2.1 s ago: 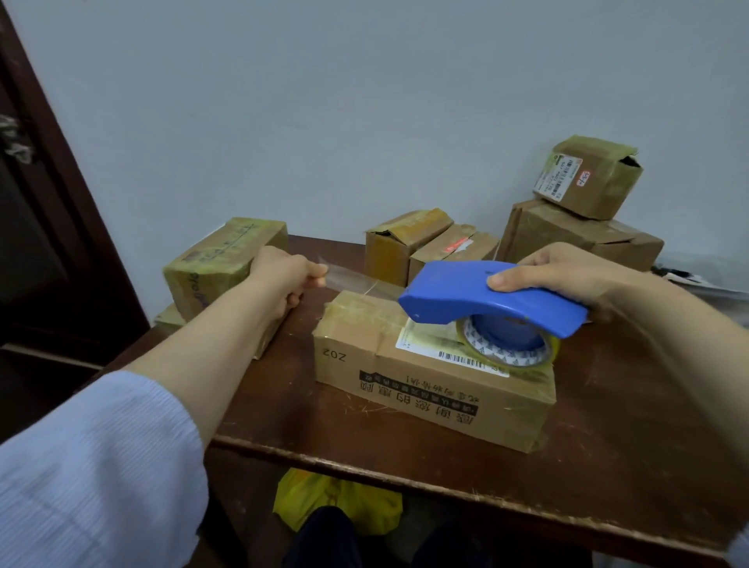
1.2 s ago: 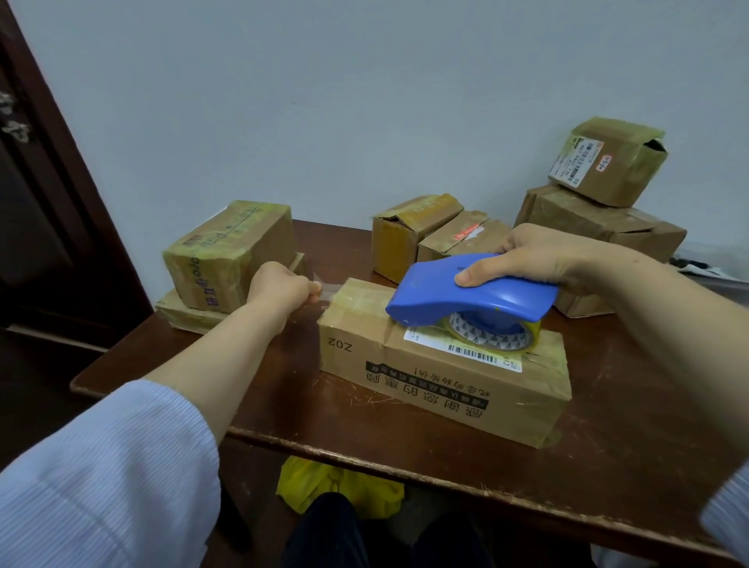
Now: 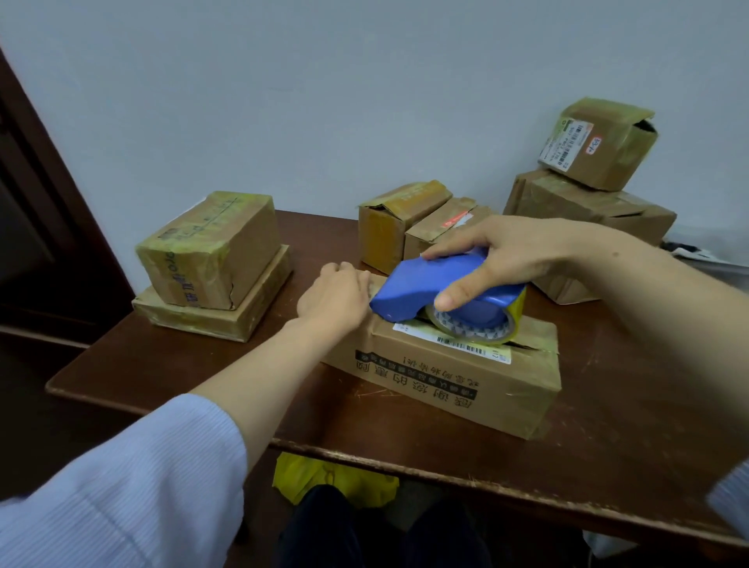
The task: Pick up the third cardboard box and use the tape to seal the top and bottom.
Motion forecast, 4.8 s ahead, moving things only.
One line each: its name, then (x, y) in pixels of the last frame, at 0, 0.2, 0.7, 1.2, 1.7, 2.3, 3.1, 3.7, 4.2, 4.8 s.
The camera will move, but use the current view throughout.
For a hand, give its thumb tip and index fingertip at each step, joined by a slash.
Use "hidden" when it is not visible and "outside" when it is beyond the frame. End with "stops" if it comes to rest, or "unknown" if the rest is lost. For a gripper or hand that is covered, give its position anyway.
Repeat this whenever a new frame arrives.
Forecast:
long cardboard box with white label and black printing: (433, 355) (435, 349) (444, 351) (449, 349) (450, 350) (408, 343) (391, 328) (384, 323) (393, 324) (393, 325)
blue tape dispenser with tape roll: (453, 293) (460, 292) (634, 321) (667, 352) outside (618, 377) (644, 415) hidden hidden (620, 355)
left hand: (360, 267)/(350, 280) (369, 258)/(360, 262) (381, 263)/(366, 251) (395, 265)/(365, 250) (396, 269)/(366, 252) (444, 270)/(438, 241) (512, 321)/(500, 294) (510, 327)/(500, 310) (494, 334)/(497, 320) (509, 319)/(497, 308)
right hand: (438, 299)/(414, 262) (442, 309)/(415, 254) (642, 340)/(571, 262) (653, 370)/(601, 289) outside/(685, 345) (618, 408)/(572, 325) (625, 430)/(567, 363) unknown

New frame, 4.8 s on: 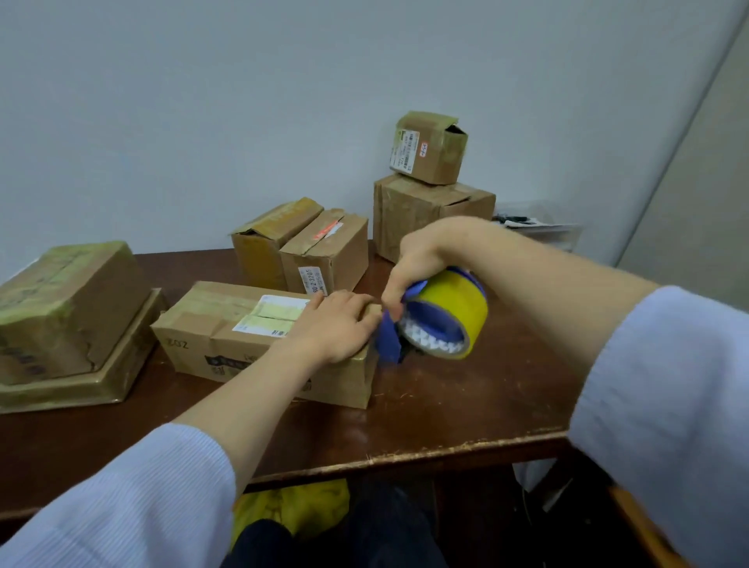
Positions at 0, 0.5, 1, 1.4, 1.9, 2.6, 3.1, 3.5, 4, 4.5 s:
long cardboard box with white label and black printing: (266, 340) (282, 356) (301, 362) (295, 365) (283, 367) (300, 359) (293, 354) (291, 354) (288, 356) (300, 353)
blue tape dispenser with tape roll: (433, 314) (418, 303) (416, 313) stops
left hand: (377, 308)/(371, 301) (356, 292)/(359, 272) (310, 336)/(316, 306) (302, 343)/(311, 314) (261, 347)/(271, 319) (197, 331)/(198, 354) (179, 327)/(172, 363) (173, 322)/(148, 339) (241, 347)/(235, 319) (237, 350)/(230, 331)
right hand: (391, 323)/(413, 305) (418, 325)/(423, 284) (362, 331)/(352, 310) (333, 333)/(323, 320) (283, 347)/(276, 332) (384, 301)/(394, 306) (378, 297)/(388, 295) (380, 290)/(402, 307) (345, 314)/(348, 327) (363, 318)/(362, 320)

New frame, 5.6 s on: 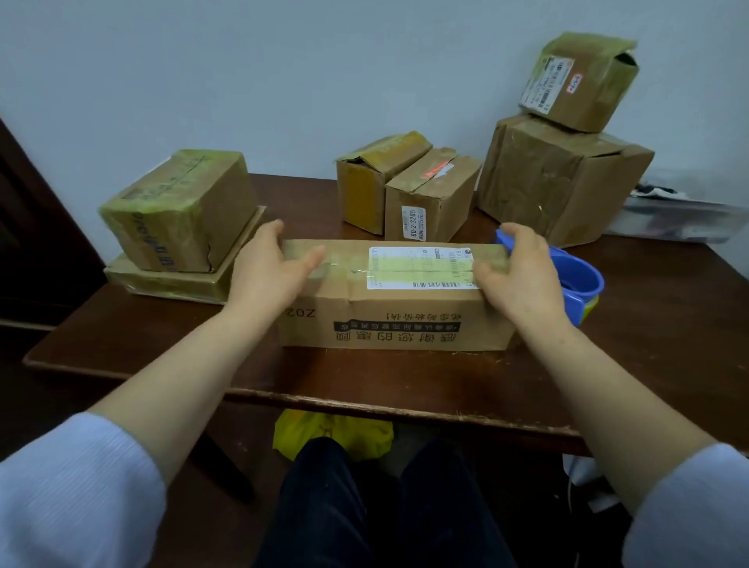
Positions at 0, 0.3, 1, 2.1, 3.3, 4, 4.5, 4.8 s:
long cardboard box with white label and black printing: (397, 295) (398, 294) (396, 294) (396, 294) (367, 314) (387, 311) stops
blue tape dispenser with tape roll: (566, 279) (566, 279) (566, 279) (566, 279) (605, 235) (642, 248) (683, 232) (650, 244)
left hand: (328, 247)/(287, 225) (316, 248)/(288, 251) (312, 244)/(305, 269) (386, 320)/(359, 224) (469, 226)/(436, 209) (516, 204)/(512, 215) (501, 203)/(496, 198) (465, 213)/(478, 213)
right hand: (477, 256)/(498, 225) (472, 248)/(495, 272) (486, 248)/(495, 282) (523, 230)/(508, 277) (554, 266)/(563, 260) (635, 314)/(587, 290) (676, 256)/(579, 258) (589, 252)/(573, 275)

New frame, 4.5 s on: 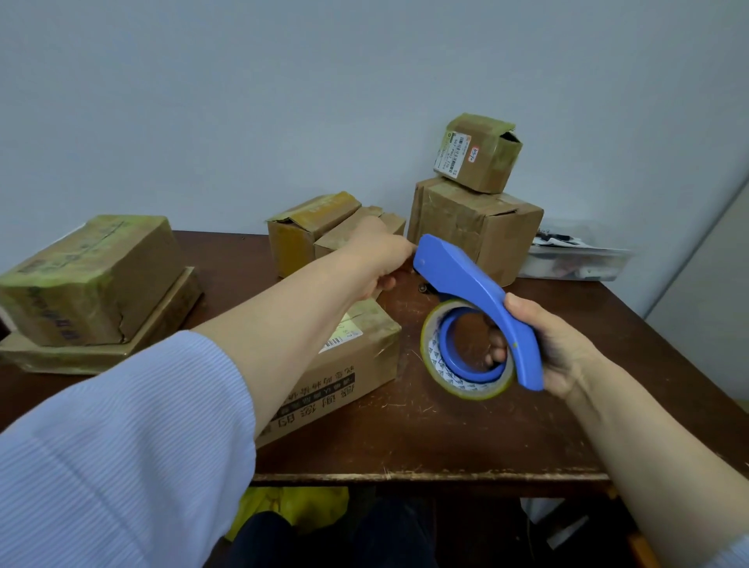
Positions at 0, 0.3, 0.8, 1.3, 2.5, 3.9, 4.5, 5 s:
long cardboard box with white label and black printing: (310, 377) (310, 377) (310, 377) (310, 377) (310, 377) (280, 382) (279, 377) (287, 387)
blue tape dispenser with tape roll: (477, 316) (468, 321) (459, 336) (448, 344) (444, 348) (476, 374) (481, 340) (476, 317)
left hand: (409, 262)/(404, 258) (381, 271)/(389, 271) (369, 255)/(362, 267) (373, 265)/(363, 281) (350, 255)/(356, 258) (382, 357)/(370, 279) (379, 350)/(368, 278) (393, 319)/(353, 285)
right hand: (525, 316)/(473, 312) (473, 308)/(468, 328) (449, 324)/(456, 345) (430, 328)/(442, 352) (432, 341)/(439, 360) (449, 385)/(421, 320) (442, 357)/(444, 326) (458, 340)/(468, 292)

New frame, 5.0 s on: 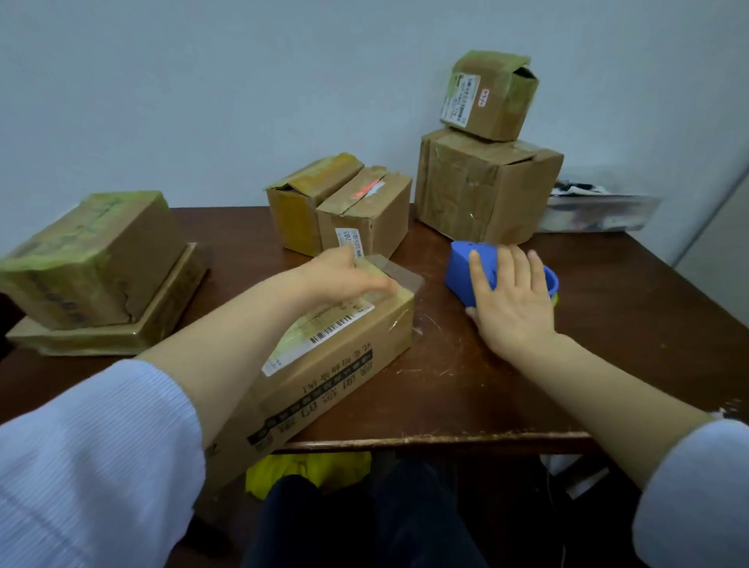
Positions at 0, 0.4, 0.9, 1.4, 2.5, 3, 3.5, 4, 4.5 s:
long cardboard box with white label and black printing: (298, 357) (304, 355) (310, 357) (303, 245) (316, 217) (323, 211) (315, 206) (304, 196) (305, 191)
blue tape dispenser with tape roll: (491, 275) (469, 264) stops
left hand: (403, 282)/(360, 250) (378, 265)/(351, 282) (378, 249)/(361, 279) (327, 67)/(341, 100) (298, 85)/(272, 80) (294, 83)/(312, 97) (301, 88)/(319, 95) (332, 123)/(325, 94) (313, 126)/(313, 101)
right hand: (473, 301)/(482, 249) (379, 264)/(406, 301) (387, 259)/(396, 305) (406, 111)/(396, 158) (389, 82)/(391, 55) (400, 89)/(423, 69) (385, 94)/(412, 141) (332, 113)/(348, 90) (346, 106)/(362, 102)

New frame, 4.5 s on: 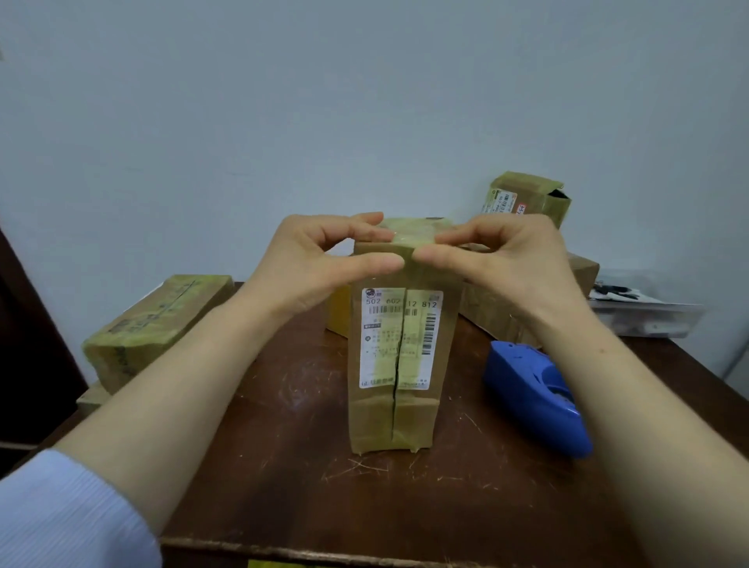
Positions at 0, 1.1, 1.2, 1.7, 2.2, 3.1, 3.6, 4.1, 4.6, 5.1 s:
long cardboard box with white label and black printing: (400, 334) (359, 428) (360, 430) (335, 427) (337, 438) (368, 431) stops
blue tape dispenser with tape roll: (538, 396) (538, 396) (538, 396) (546, 412) (561, 401) (625, 462) (637, 476) (611, 453) (619, 461) (639, 478)
left hand: (391, 257)/(391, 236) (325, 414)/(321, 349) (383, 455)/(376, 346) (443, 439)/(408, 340) (463, 378)/(424, 350) (459, 338)/(461, 335) (413, 314)/(405, 323) (420, 326)/(413, 340) (424, 341)/(395, 340) (421, 333)/(422, 324)
right hand: (420, 244)/(431, 239) (458, 370)/(461, 353) (459, 372)/(477, 361) (511, 391)/(555, 396) (528, 403)/(565, 404) (554, 391)/(546, 390) (565, 407)/(557, 420) (545, 415)/(538, 430) (546, 434)/(534, 445) (546, 442)/(526, 422)

